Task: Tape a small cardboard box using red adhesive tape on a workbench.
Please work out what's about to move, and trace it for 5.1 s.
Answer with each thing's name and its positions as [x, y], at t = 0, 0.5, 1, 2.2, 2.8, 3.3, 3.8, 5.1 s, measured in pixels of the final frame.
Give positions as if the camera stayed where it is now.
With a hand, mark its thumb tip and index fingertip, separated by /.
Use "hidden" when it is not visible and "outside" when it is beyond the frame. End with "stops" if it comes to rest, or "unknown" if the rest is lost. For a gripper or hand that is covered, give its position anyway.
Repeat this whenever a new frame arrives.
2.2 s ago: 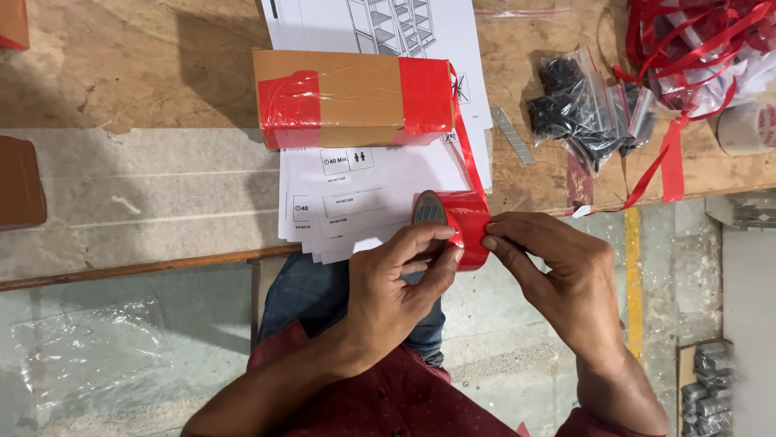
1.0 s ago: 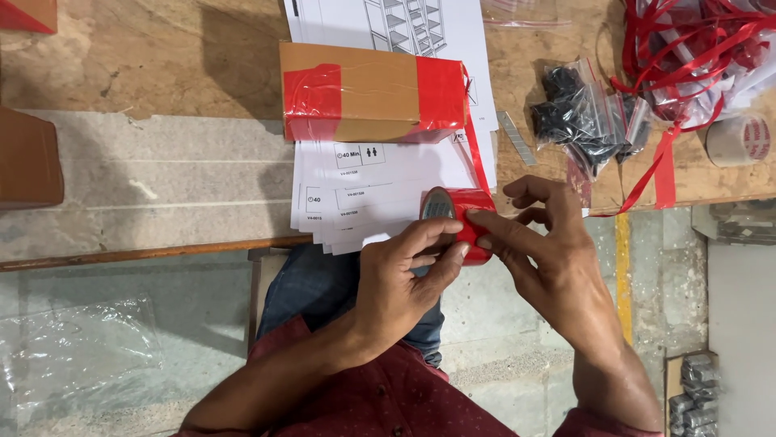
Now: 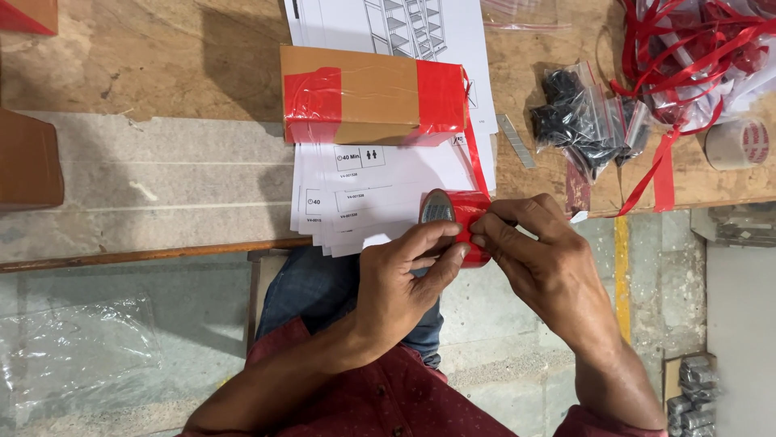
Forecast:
left hand: [463, 253]/[459, 227] [464, 253]/[461, 226] [465, 255]/[459, 225] [467, 254]/[461, 225] [467, 259]/[456, 226] [466, 257]/[457, 225] [464, 253]/[453, 215] [463, 252]/[458, 206]
right hand: [486, 250]/[479, 220] [483, 249]/[487, 227] [485, 250]/[488, 220] [493, 240]/[490, 216] [500, 246]/[497, 225] [504, 245]/[499, 228] [512, 247]/[497, 223] [483, 250]/[499, 224]

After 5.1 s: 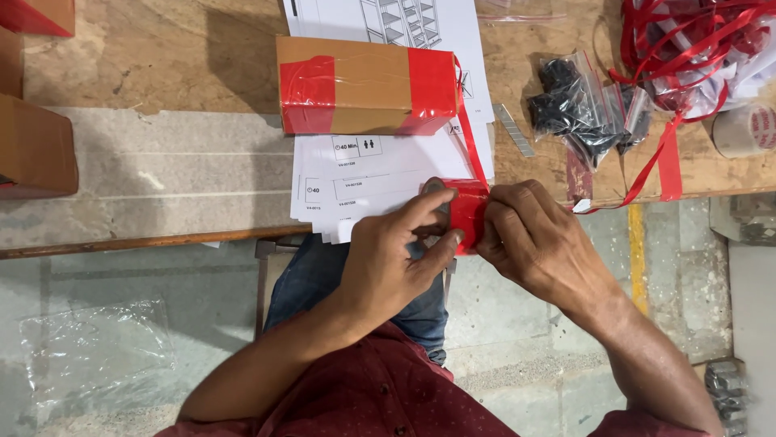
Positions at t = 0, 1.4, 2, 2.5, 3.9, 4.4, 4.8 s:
red tape roll: [457, 215] [467, 216] [465, 217] [474, 215] [476, 205] [472, 198] [466, 192]
left hand: [457, 236]/[451, 192] [454, 219]/[449, 210] [464, 265]/[474, 179] [474, 257]/[475, 175] [483, 239]/[470, 176] [485, 231]/[465, 167] [486, 227]/[454, 167]
right hand: [479, 237]/[493, 210] [482, 234]/[491, 207] [492, 234]/[500, 214] [493, 251]/[500, 233] [497, 242]/[502, 243] [500, 238]/[509, 251] [506, 248]/[516, 252]

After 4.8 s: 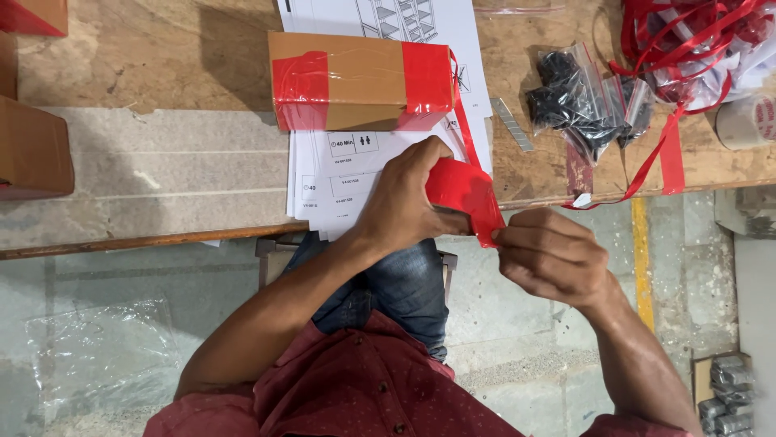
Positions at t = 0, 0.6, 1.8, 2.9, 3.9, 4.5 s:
red tape roll: [460, 193] [509, 282] [484, 284] [490, 260] [429, 188] [415, 169]
small cardboard box with red tape bands: [361, 83] [361, 83] [357, 83] [385, 88] stops
left hand: [480, 227]/[447, 168] [511, 302]/[515, 266] [431, 125]/[456, 62] [450, 263]/[438, 197] [354, 99]/[355, 150] [332, 72]/[345, 95]
right hand: [501, 248]/[510, 253] [532, 269]/[561, 247] [541, 294]/[538, 287] [542, 282]/[534, 270] [439, 233]/[478, 177] [422, 188]/[432, 151]

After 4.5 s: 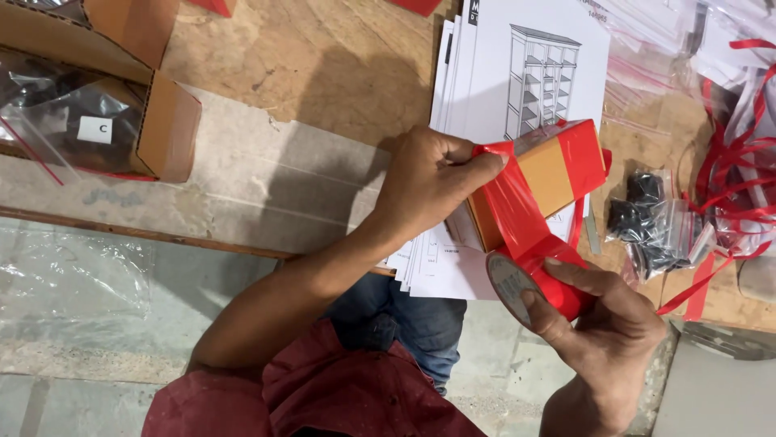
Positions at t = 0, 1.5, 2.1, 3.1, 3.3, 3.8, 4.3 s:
red tape roll: [540, 285] [514, 274] [556, 294] [542, 250] [535, 262] [519, 260] [508, 251]
small cardboard box with red tape bands: [527, 182] [533, 182] [546, 191] [523, 142] [522, 152] [524, 158] [529, 159]
left hand: [498, 159]/[493, 178] [504, 251]/[503, 144] [491, 277]/[525, 184] [479, 229]/[450, 119] [477, 231]/[444, 116] [486, 237]/[443, 113] [477, 240]/[504, 150]
right hand: [533, 300]/[557, 270] [501, 292]/[520, 266] [546, 301]/[571, 267] [520, 241]/[545, 206] [514, 252]/[559, 214] [494, 265]/[549, 179] [476, 256]/[502, 161]

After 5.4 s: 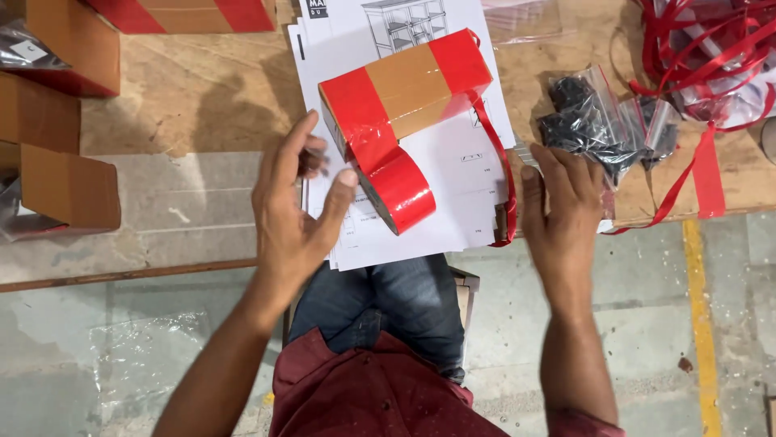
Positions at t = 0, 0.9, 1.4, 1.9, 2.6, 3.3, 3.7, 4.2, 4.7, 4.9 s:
red tape roll: [396, 194] [387, 197] [387, 196] [391, 201] [398, 192] [396, 196] [395, 192] [400, 193] [407, 206] [406, 223]
metal cutter blade: [526, 158] [547, 216] [552, 170] [417, 138] [383, 134] [349, 148] [370, 131] [408, 125] [378, 125] [364, 125]
left hand: [349, 176]/[319, 119] [394, 208]/[351, 124] [396, 212]/[339, 131] [386, 207]/[339, 145] [395, 203]/[374, 162] [397, 206]/[377, 162] [395, 206]/[373, 160] [403, 210]/[380, 163] [412, 224]/[387, 176] [412, 247]/[388, 192]
right hand: [519, 180]/[528, 147] [571, 234]/[562, 227] [547, 180]/[548, 182] [454, 129]/[439, 128] [424, 141]/[382, 126] [375, 152]/[352, 137] [413, 115]/[378, 116] [454, 117]/[423, 108] [393, 130]/[366, 130] [391, 94]/[390, 96]

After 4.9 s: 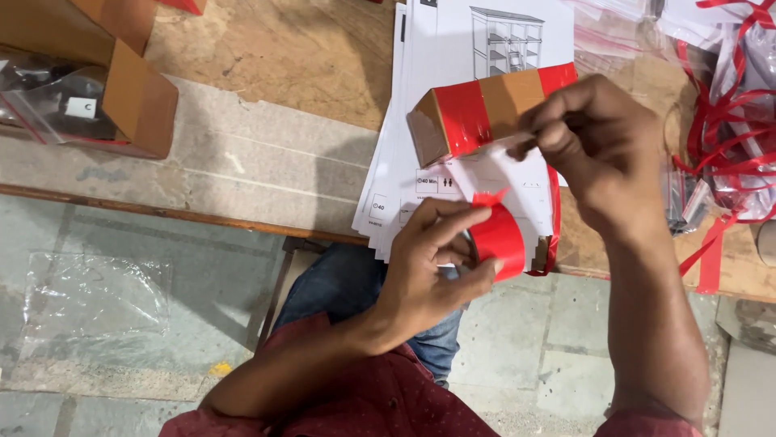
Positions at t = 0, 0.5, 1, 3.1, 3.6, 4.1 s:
red tape roll: [492, 242] [476, 323] [503, 348] [534, 371] [534, 361] [554, 286]
metal cutter blade: [509, 142] [468, 153] [593, 145] [618, 157] stops
left hand: [496, 267]/[490, 208] [480, 364]/[481, 300] [500, 390]/[513, 326] [527, 414]/[547, 358] [524, 394]/[546, 343] [545, 319]/[560, 270]
right hand: [542, 121]/[537, 123] [490, 175]/[486, 174] [604, 163]/[611, 153] unknown

